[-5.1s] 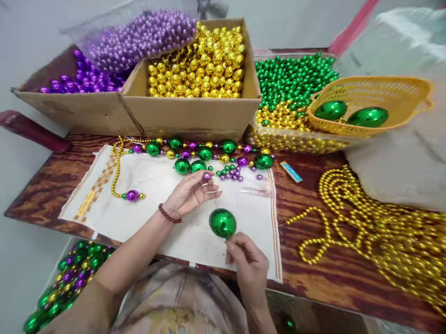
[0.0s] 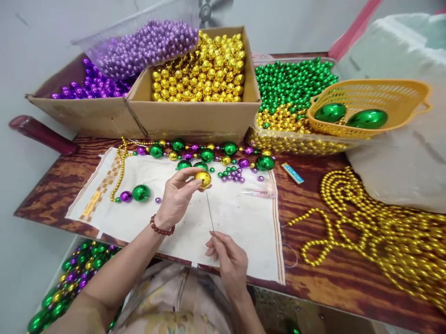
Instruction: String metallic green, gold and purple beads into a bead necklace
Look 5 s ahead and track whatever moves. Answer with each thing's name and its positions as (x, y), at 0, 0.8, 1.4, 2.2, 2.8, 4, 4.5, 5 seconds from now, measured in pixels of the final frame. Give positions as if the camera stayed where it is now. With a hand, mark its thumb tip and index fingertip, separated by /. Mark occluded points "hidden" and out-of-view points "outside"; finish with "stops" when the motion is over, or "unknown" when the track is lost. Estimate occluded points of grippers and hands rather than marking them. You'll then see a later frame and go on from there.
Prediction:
long beading needle: (210, 213) (214, 215) (240, 198) (225, 199) (211, 205) hidden hidden (206, 185)
medium gold bead: (203, 180) (213, 191) (235, 214) (229, 219) (218, 223) hidden hidden (210, 208)
small green bead: hidden hidden hidden (215, 175) (203, 178) hidden hidden (209, 198)
left hand: (203, 180)/(203, 171) (212, 194)/(212, 182) (216, 190)/(218, 184) (214, 172)/(218, 171) (203, 175)/(204, 176) (133, 99)/(130, 98) (135, 96)/(134, 96) (149, 111)/(162, 112)
right hand: (215, 239)/(208, 234) (218, 234)/(210, 230) (232, 225)/(228, 225) (233, 235)/(228, 233) (224, 241)/(218, 238) unknown

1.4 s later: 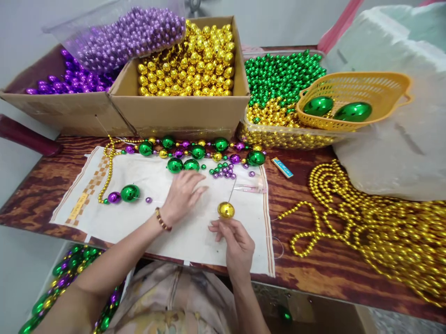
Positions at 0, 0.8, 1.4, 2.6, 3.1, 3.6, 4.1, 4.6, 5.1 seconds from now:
long beading needle: (231, 195) (216, 196) (202, 203) hidden hidden (196, 183) (214, 192) (213, 198) (204, 198)
medium gold bead: (226, 211) (220, 216) (208, 221) hidden hidden (200, 205) (217, 218) (217, 223) (211, 224)
small green bead: hidden (204, 173) (192, 176) hidden hidden (199, 195) (216, 206) (215, 212) (208, 213)
medium purple bead: hidden hidden hidden hidden hidden (141, 113) (202, 174) (205, 179) (199, 172)
left hand: (207, 188)/(209, 181) (202, 169)/(207, 168) (191, 172)/(193, 173) (118, 95)/(115, 93) (120, 91)/(118, 91) (131, 106)/(145, 108) (204, 179)/(200, 153) (207, 191)/(206, 172) (199, 176)/(198, 162)
right hand: (222, 222)/(219, 222) (224, 232)/(219, 230) (214, 238)/(209, 236) unknown

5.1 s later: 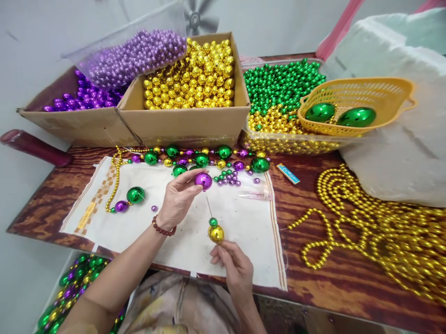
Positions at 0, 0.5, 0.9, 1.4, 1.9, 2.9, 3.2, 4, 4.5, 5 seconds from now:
long beading needle: (209, 206) (208, 205) (212, 207) (218, 213) (216, 212) (267, 204) (264, 203) (221, 190) (213, 191) (211, 203)
medium gold bead: (216, 233) (214, 231) (216, 227) (217, 222) (216, 224) (264, 227) (261, 227) (226, 227) (220, 225) (217, 226)
small green bead: (213, 222) (212, 221) (214, 216) (218, 213) (216, 214) (265, 219) (262, 221) (224, 215) (218, 213) (214, 213)
medium purple bead: (203, 181) (200, 179) (208, 190) (214, 198) (215, 198) (267, 207) (263, 210) (222, 200) (214, 197) (210, 198)
small gold bead: hidden hidden hidden hidden hidden hidden hidden (230, 171) (213, 173) (208, 177)
left hand: (203, 186)/(201, 171) (199, 180)/(201, 169) (208, 191)/(208, 178) (214, 207)/(212, 186) (218, 203)/(215, 190) (294, 129)/(293, 129) (269, 118)/(273, 120) (225, 169)/(222, 168) (213, 174)/(209, 171) (209, 179)/(205, 174)
right hand: (220, 247)/(215, 247) (218, 244)/(213, 245) (219, 240)/(213, 242) (218, 233)/(212, 235) (218, 231)/(215, 233) (271, 231)/(257, 237) (267, 231)/(255, 237) (232, 236)/(229, 249) (225, 234)/(222, 244) (223, 234)/(219, 245)

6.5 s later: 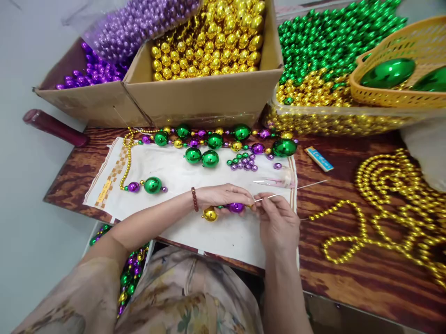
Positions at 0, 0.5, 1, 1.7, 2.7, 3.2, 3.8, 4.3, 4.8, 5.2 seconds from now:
long beading needle: (293, 189) (400, 231) (330, 214) (265, 198) (281, 211) (263, 206) (227, 204) (229, 203) (235, 216) (243, 227)
medium gold bead: (210, 214) hidden hidden hidden (172, 189) stops
medium purple bead: (236, 207) (207, 197) (188, 190) hidden (184, 192) stops
small gold bead: (252, 207) hidden hidden (198, 200) stops
large green bead: (193, 156) (193, 156) (193, 156) (205, 171) (239, 199) (233, 194) (228, 164) (233, 171) (248, 194) (255, 207)
left hand: (259, 202)/(254, 210) (204, 191)/(201, 191) (194, 187)/(196, 183) (207, 180)/(205, 159) (237, 214)/(240, 188) (229, 206)/(233, 184) (219, 165)/(223, 147) (225, 175)/(228, 156) (239, 208)/(243, 176) (244, 224)/(251, 187)
right hand: (264, 196)/(266, 196) (380, 210)/(405, 229) unknown

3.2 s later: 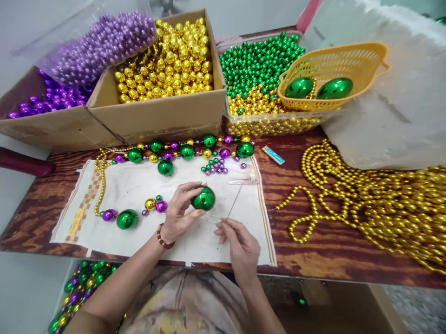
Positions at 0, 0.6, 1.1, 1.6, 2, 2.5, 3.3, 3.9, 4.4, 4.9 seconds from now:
long beading needle: (233, 204) (204, 208) (206, 208) (211, 218) (217, 228) (216, 210) (232, 186) (212, 196) (208, 195) (244, 201)
large green bead: (203, 199) (193, 173) (197, 179) (207, 197) (212, 207) (215, 195) (234, 202) (216, 212) (214, 208) (224, 215)
left hand: (202, 211)/(202, 190) (185, 175)/(188, 158) (192, 183)/(193, 165) (203, 211)/(202, 182) (208, 224)/(209, 190) (216, 205)/(213, 184) (213, 174)/(213, 172) (198, 174)/(198, 172) (201, 175)/(202, 169) (239, 197)/(239, 202)
right hand: (225, 224)/(220, 220) (212, 234)/(205, 231) (210, 230)/(203, 227) (212, 225)/(205, 225) (215, 227)/(206, 231) (218, 215)/(214, 216) (238, 220)/(233, 221) (225, 231)/(220, 232) (221, 226)/(219, 226) (245, 211)/(245, 205)

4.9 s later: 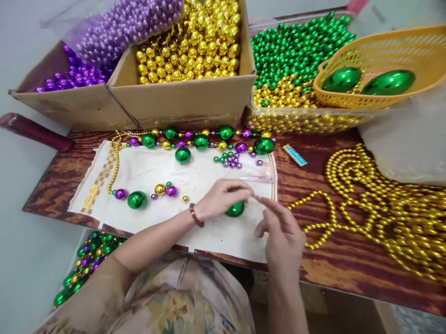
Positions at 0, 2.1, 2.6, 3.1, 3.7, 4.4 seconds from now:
long beading needle: (256, 198) hidden hidden (267, 192) (245, 199) (225, 202)
large green bead: (235, 208) hidden (180, 200) stops
medium gold bead: hidden hidden hidden (180, 41) (227, 165) (220, 167)
left hand: (253, 192)/(252, 198) (205, 200)/(199, 195) unknown

